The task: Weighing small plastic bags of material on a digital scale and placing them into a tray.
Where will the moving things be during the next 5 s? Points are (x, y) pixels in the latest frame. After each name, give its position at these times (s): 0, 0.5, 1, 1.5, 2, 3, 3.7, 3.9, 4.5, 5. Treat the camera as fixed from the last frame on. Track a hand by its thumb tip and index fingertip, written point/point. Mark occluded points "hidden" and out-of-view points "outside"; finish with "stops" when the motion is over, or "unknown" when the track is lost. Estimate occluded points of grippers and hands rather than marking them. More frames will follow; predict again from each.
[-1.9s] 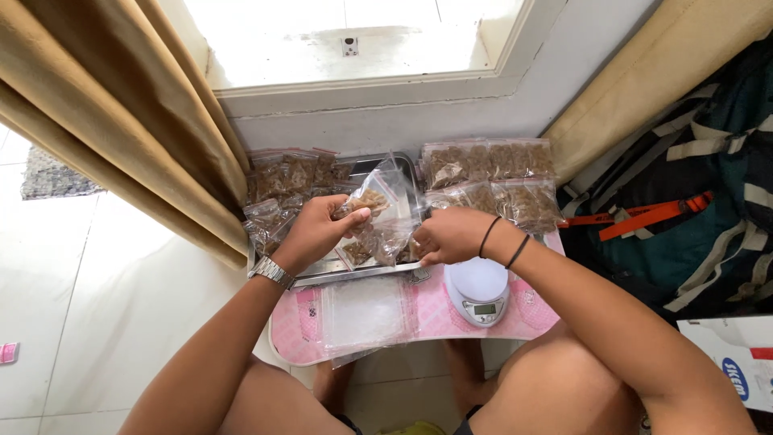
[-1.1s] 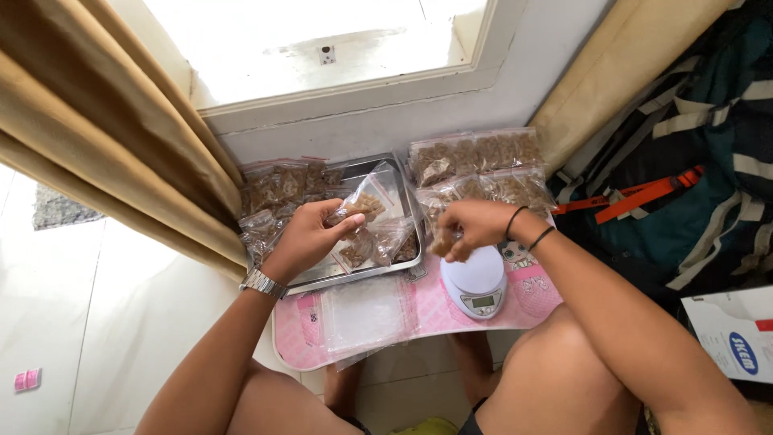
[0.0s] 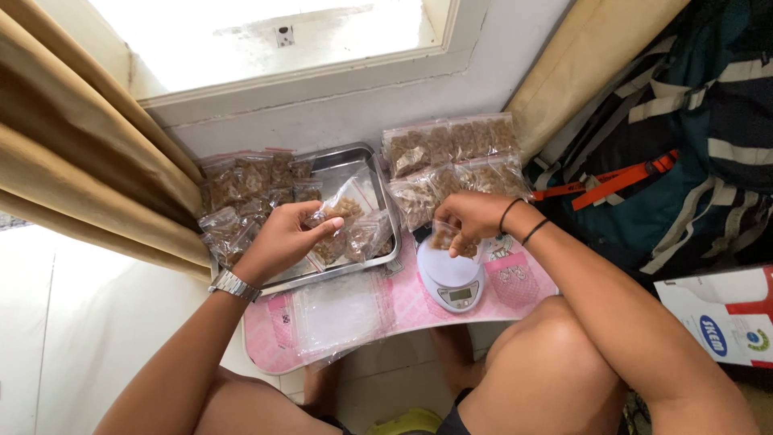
larger clear zip bag holding brown packets: (343, 207) (346, 210) (346, 209) (345, 209) (341, 209) (356, 235) (369, 228) (372, 221) (370, 210) (368, 207)
small zip packet of brown material: (452, 238) (458, 252) (449, 255) (449, 255) (443, 256) (418, 228) (419, 224) (415, 233) (394, 223) (385, 218)
left hand: (342, 226)/(336, 231) (341, 231)/(337, 235) (341, 230)/(335, 235) (339, 230)/(334, 235) (338, 230)/(332, 236) (356, 251)/(349, 255) (367, 240)/(373, 234) (370, 237)/(376, 222) (370, 218)/(369, 205) (372, 216)/(356, 194)
right hand: (453, 259)/(444, 238) (465, 258)/(450, 246) (454, 243)/(445, 230) (453, 250)/(442, 235) (458, 261)/(448, 247) (428, 232)/(412, 223) (431, 219)/(412, 169) (426, 230)/(409, 188) (401, 200)/(411, 182) (396, 193)/(411, 193)

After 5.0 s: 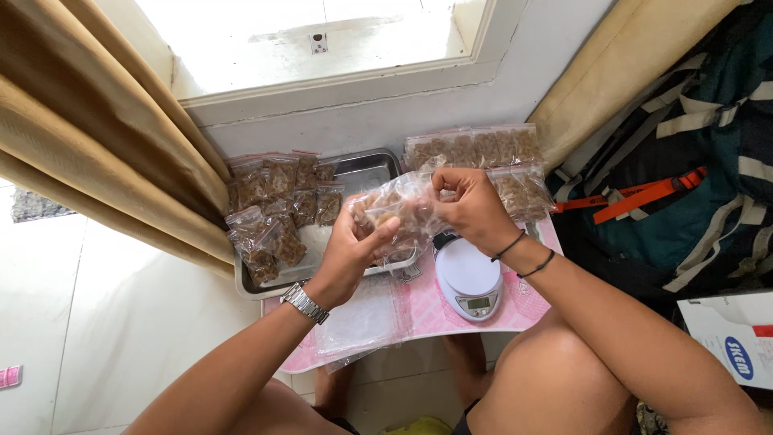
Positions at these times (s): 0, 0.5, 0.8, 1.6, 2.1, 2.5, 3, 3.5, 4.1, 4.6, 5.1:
larger clear zip bag holding brown packets: (393, 210) (385, 210) (390, 214) (390, 214) (349, 188) (318, 173) (328, 179) (336, 178) (331, 179) (339, 182) (350, 182)
small zip packet of brown material: (408, 222) (397, 220) (394, 221) (390, 222) hidden hidden hidden hidden hidden hidden hidden
small zip packet of brown material: (387, 244) (387, 244) (387, 244) (387, 244) (387, 244) (387, 244) (379, 244) (384, 243) (384, 242) (412, 228) (431, 241)
left hand: (397, 220)/(381, 198) (384, 228)/(369, 210) (416, 226)/(407, 210) (398, 220)/(393, 221) (350, 195)/(354, 188) (314, 179)/(316, 175) (331, 185)/(332, 172) (340, 183)/(341, 171) (331, 185)/(332, 170) (341, 186)/(339, 173) (356, 183)/(356, 170)
right hand: (420, 198)/(435, 198) (414, 213)/(422, 206) (407, 210)/(418, 202) (404, 213)/(407, 206) (420, 174)/(417, 170) (396, 240)/(390, 242) (382, 252)/(372, 248) (390, 245)/(382, 244) (395, 252)/(388, 243) (404, 231)/(403, 218) (417, 232)/(412, 229)

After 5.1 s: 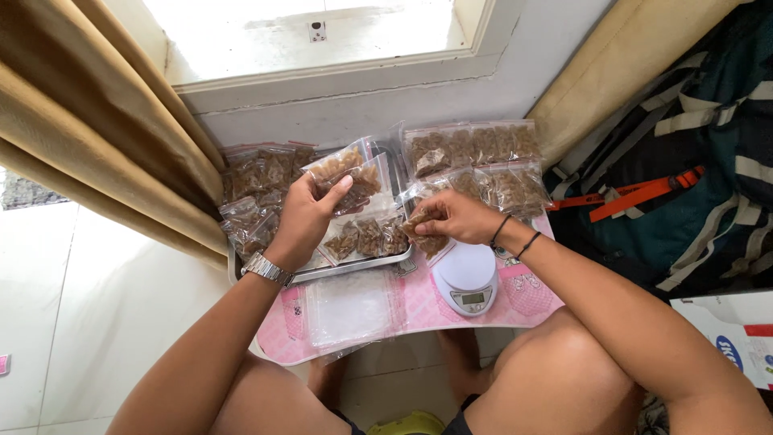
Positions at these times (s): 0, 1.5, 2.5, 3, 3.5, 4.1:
larger clear zip bag holding brown packets: (347, 174) (354, 181) (350, 181) (349, 179) (357, 184) (374, 200)
small zip packet of brown material: (428, 236) (456, 253) (456, 254) (455, 256) (452, 181) (431, 210)
left hand: (353, 175)/(353, 162) (357, 186)/(356, 169) (355, 185)/(354, 170) (357, 184)/(359, 169) (351, 192)/(352, 181) (386, 201)/(389, 191)
right hand: (414, 227)/(409, 223) (463, 247)/(452, 231) (466, 261)/(454, 239) (467, 261)/(462, 248) (459, 193)/(456, 173) (451, 208)/(440, 183)

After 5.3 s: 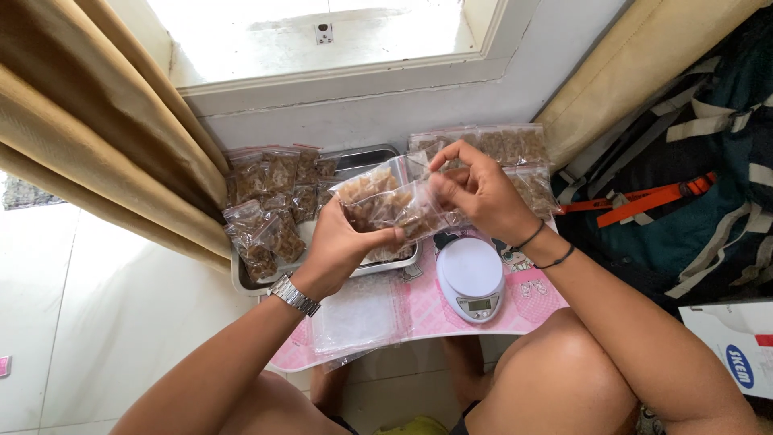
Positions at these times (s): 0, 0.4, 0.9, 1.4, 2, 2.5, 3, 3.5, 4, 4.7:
larger clear zip bag holding brown packets: (377, 201) (379, 203) (380, 206) (383, 209) (371, 187) (385, 186) (391, 219) (389, 202) (390, 201) (392, 223)
small zip packet of brown material: (415, 215) (397, 226) (394, 228) (392, 230) hidden hidden hidden hidden hidden hidden
left hand: (409, 230)/(384, 193) (390, 199)/(384, 185) (384, 196)/(386, 181) (386, 199)/(385, 189) (388, 214)/(364, 182) (399, 228)/(374, 179) (398, 226)/(395, 198) (388, 207)/(370, 168) (399, 224)/(386, 190) (395, 220)/(387, 216)
right hand: (432, 180)/(432, 165) (419, 216)/(427, 163) (421, 217)/(414, 181) (417, 222)/(406, 187) (450, 178)/(455, 142) (401, 207)/(404, 201) (416, 195)/(414, 189) (406, 221)/(413, 211) (410, 205)/(412, 202) (420, 193)/(405, 197)

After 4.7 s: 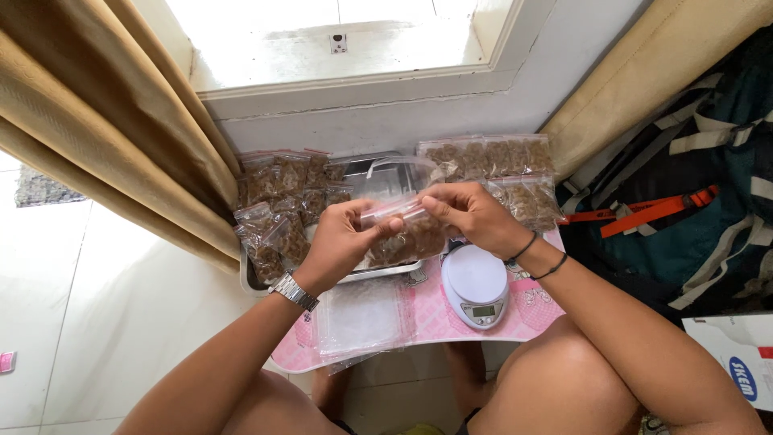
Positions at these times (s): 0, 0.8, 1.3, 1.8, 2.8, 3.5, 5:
larger clear zip bag holding brown packets: (400, 227) (409, 231) (414, 232) (415, 219) (406, 224) (403, 211) (403, 210)
left hand: (404, 224)/(396, 220) (376, 203)/(393, 203) (362, 207)/(378, 207) (380, 220)/(374, 184) (403, 215)/(411, 204) (412, 238)/(410, 237) (404, 213)/(408, 233)
right hand: (428, 198)/(413, 203) (440, 204)/(419, 195) (459, 192)/(435, 196) (444, 204)/(432, 166) (427, 222)/(416, 200) (420, 213)/(417, 204) (426, 209)/(424, 211)

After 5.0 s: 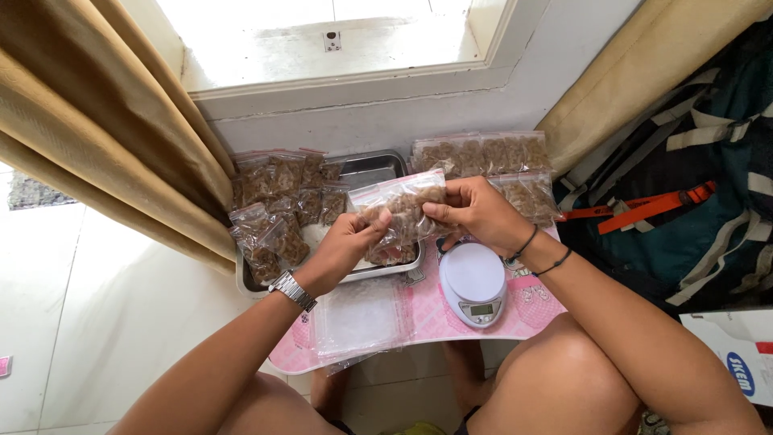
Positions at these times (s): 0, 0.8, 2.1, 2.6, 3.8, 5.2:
larger clear zip bag holding brown packets: (400, 209) (403, 213) (462, 257) (472, 265) (472, 267) (458, 256)
left hand: (400, 212)/(405, 232) (412, 231)/(410, 235) (436, 265)/(429, 265) (443, 278)/(440, 269) (417, 276)/(419, 273) (443, 271)/(444, 233)
right hand: (423, 208)/(420, 210) (419, 208)/(426, 215) (486, 251)/(490, 255) (498, 264)/(501, 266) (496, 254)/(492, 242) (474, 253)/(479, 247)

